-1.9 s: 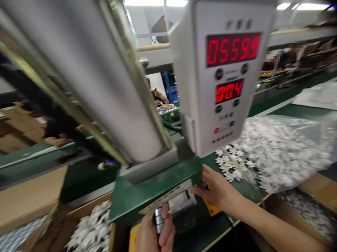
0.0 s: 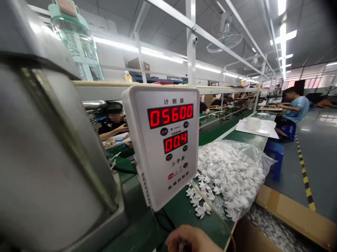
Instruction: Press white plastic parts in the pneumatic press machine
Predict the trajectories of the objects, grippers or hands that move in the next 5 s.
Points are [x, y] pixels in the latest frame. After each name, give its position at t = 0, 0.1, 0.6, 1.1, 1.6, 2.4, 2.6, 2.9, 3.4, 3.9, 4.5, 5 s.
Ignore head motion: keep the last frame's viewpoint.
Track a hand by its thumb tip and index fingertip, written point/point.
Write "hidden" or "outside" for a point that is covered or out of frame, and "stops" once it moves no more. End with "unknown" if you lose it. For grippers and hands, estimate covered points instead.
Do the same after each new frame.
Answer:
white plastic star-shaped part: hidden hidden hidden hidden [195, 215] hidden hidden hidden hidden hidden outside hidden
right hand: outside/[165, 243] outside/[163, 248] outside [196, 215]/[199, 219] [198, 219]/[193, 212] outside outside outside/[181, 251] outside outside unknown

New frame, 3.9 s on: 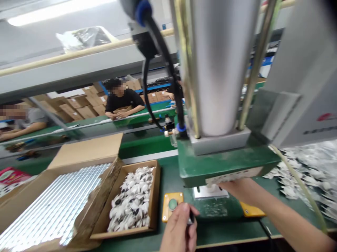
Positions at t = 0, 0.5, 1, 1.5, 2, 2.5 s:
stack of shiny metal rings: [191, 218] [188, 248] hidden hidden hidden hidden
white plastic part with black center: [216, 203] [179, 219] hidden hidden hidden hidden
left hand: [186, 202]/[197, 215] [185, 219]/[195, 239] [170, 221]/[180, 223] [211, 172]/[206, 174] [212, 174]/[204, 181] [204, 182]/[210, 192]
right hand: [213, 179]/[210, 177] [165, 212]/[166, 205] [144, 195]/[142, 192] [327, 178]/[316, 172] [277, 184]/[269, 177] unknown

